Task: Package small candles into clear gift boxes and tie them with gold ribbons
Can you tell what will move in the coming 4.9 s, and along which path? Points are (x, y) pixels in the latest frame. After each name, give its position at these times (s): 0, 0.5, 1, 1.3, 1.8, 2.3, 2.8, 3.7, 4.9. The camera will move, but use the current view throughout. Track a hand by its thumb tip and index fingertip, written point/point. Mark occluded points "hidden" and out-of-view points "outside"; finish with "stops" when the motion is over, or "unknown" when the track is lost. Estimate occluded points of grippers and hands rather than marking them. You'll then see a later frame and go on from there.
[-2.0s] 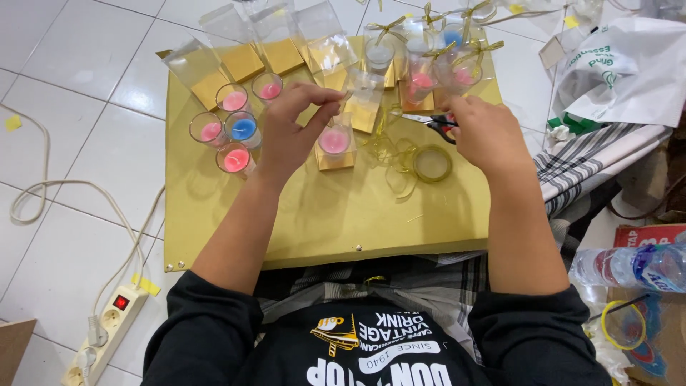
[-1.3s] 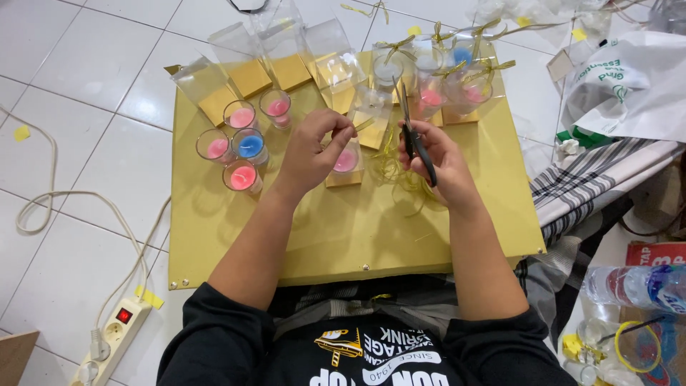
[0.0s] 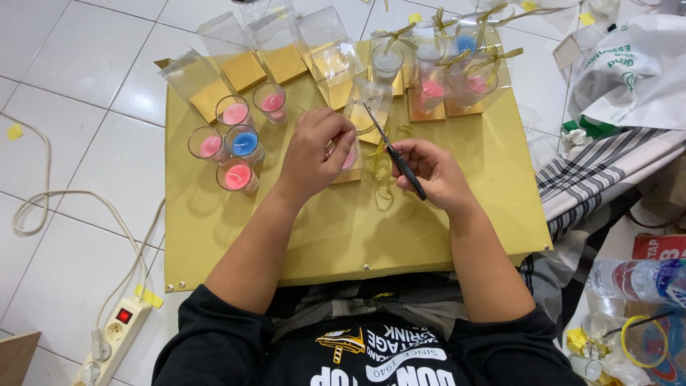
red and black scissors: (396, 157) (396, 158) (396, 161) (396, 163) (396, 163) (395, 163) (411, 150) (427, 148) (431, 150)
long gold ribbon: (370, 131) (368, 129) (365, 131) (364, 132) (364, 134) (365, 134) (356, 124) (329, 121) (375, 106)
left hand: (356, 131)/(350, 140) (349, 130)/(345, 140) (347, 133)/(344, 143) (348, 136)/(343, 147) (349, 137)/(343, 146) (349, 139)/(343, 145) (343, 129)/(344, 141) (320, 105)/(316, 107) (346, 144)/(342, 149)
right hand: (396, 184)/(395, 149) (396, 185)/(395, 152) (395, 187)/(392, 151) (396, 188)/(391, 155) (397, 189)/(392, 156) (397, 189)/(394, 159) (404, 174)/(412, 136) (434, 155)/(436, 148) (443, 37)/(437, 38)

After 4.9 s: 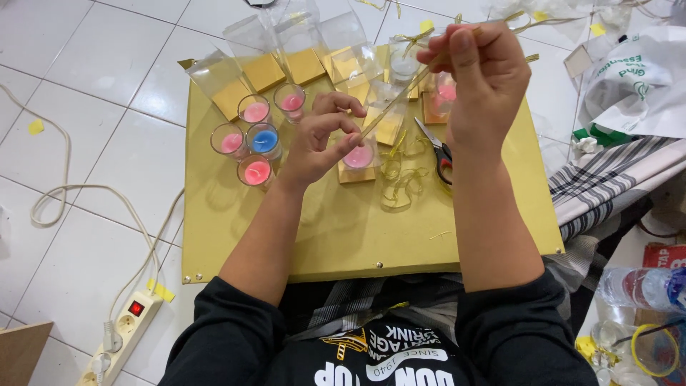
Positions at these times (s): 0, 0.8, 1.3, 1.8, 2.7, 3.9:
long gold ribbon: (392, 104) (385, 164) (387, 176) (382, 179) (389, 161) (389, 161)
left hand: (362, 140)/(357, 146) (339, 139)/(340, 135) (338, 207)/(334, 174) (333, 285)/(310, 247) (328, 278)/(308, 236) (323, 278)/(307, 235)
right hand: (463, 37)/(456, 39) (385, 144)/(387, 145) (376, 148)/(382, 148) (377, 151)/(381, 150) (375, 191)/(381, 191) (373, 195)/(380, 194)

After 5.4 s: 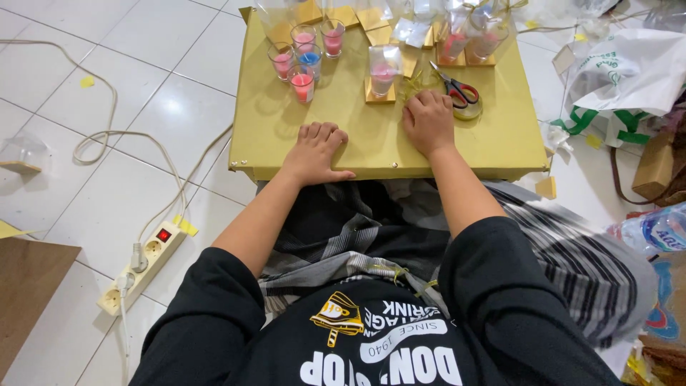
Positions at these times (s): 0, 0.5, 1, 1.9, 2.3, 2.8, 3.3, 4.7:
long gold ribbon: (414, 84) (414, 84) (414, 84) (416, 75) (409, 68) (407, 65) (404, 61) (407, 59)
left hand: (350, 180)/(341, 142) (353, 171)/(344, 138) (352, 158)/(348, 133) (376, 80)/(371, 59) (397, 49)/(387, 28) (395, 42)/(395, 30) (397, 55)/(394, 41) (400, 50)/(402, 43)
right hand: (402, 110)/(409, 108) (402, 111)/(408, 109) (402, 110)/(406, 109) (411, 78)/(408, 74) (407, 52)/(416, 49) (406, 60)/(409, 52) (406, 54)/(408, 50) (407, 51)/(410, 46)

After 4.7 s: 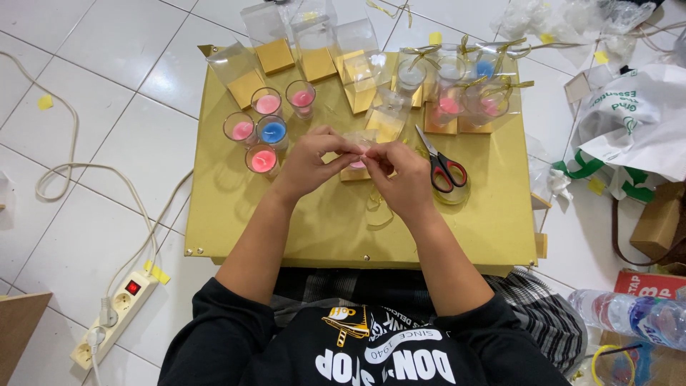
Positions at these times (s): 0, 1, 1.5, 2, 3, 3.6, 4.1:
long gold ribbon: (368, 161) (372, 139) (366, 140) (363, 145) (361, 141) (365, 138) (362, 134)
left hand: (357, 158)/(359, 153) (341, 146)/(362, 122) (353, 129)/(359, 121) (354, 125)/(356, 117) (360, 132)/(363, 116) (347, 131)/(363, 120) (344, 142)/(365, 113)
right hand: (366, 158)/(368, 156) (384, 124)/(380, 125) (377, 119)/(380, 117) (367, 137)/(371, 127) (366, 135)/(369, 121) (372, 121)/(378, 116) (370, 122)/(371, 120)

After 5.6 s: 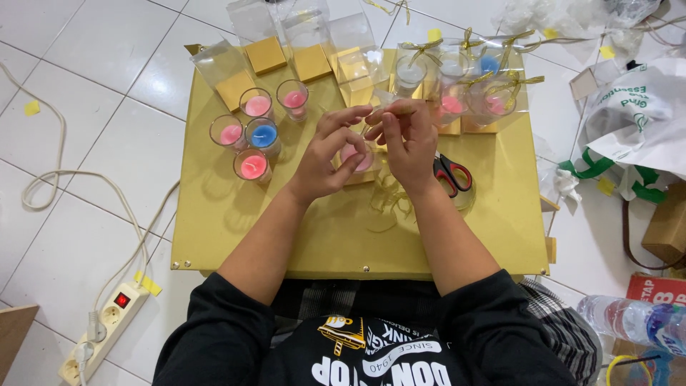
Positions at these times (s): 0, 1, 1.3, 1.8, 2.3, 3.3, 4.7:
long gold ribbon: (367, 133) (377, 138) (375, 131) (372, 132) (354, 140) (363, 134) (357, 133)
left hand: (365, 152)/(361, 154) (366, 142)/(362, 144) (372, 146)/(366, 143) (355, 140)/(348, 143) (330, 122)/(323, 126) (359, 131)/(353, 128) (355, 137)/(347, 131)
right hand: (389, 115)/(390, 112) (387, 131)/(379, 109) (380, 130)/(384, 103) (403, 125)/(396, 105) (369, 143)/(376, 101) (353, 171)/(343, 170) (414, 137)/(408, 127)

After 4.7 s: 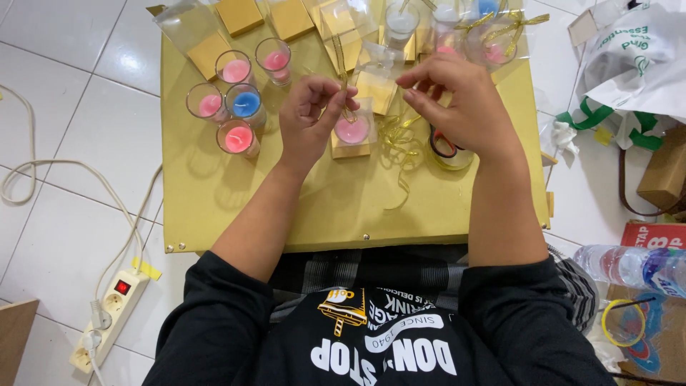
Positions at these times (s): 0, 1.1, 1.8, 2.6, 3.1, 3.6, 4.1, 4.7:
long gold ribbon: (346, 94) (352, 86) (357, 81) (362, 83) (364, 85) (360, 86) (374, 73) (356, 77)
left hand: (344, 99)/(336, 93) (355, 119)/(354, 96) (354, 119)/(340, 113) (358, 124)/(348, 111) (358, 127)/(349, 116) (354, 104)/(350, 92) (368, 96)/(364, 87) (358, 84)/(348, 76)
right hand: (408, 95)/(401, 84) (354, 70)/(354, 59) (355, 67)/(362, 56) (362, 65)/(371, 53) (370, 64)/(376, 55) (360, 77)/(366, 65) (373, 58)/(384, 24) (392, 79)/(404, 76)

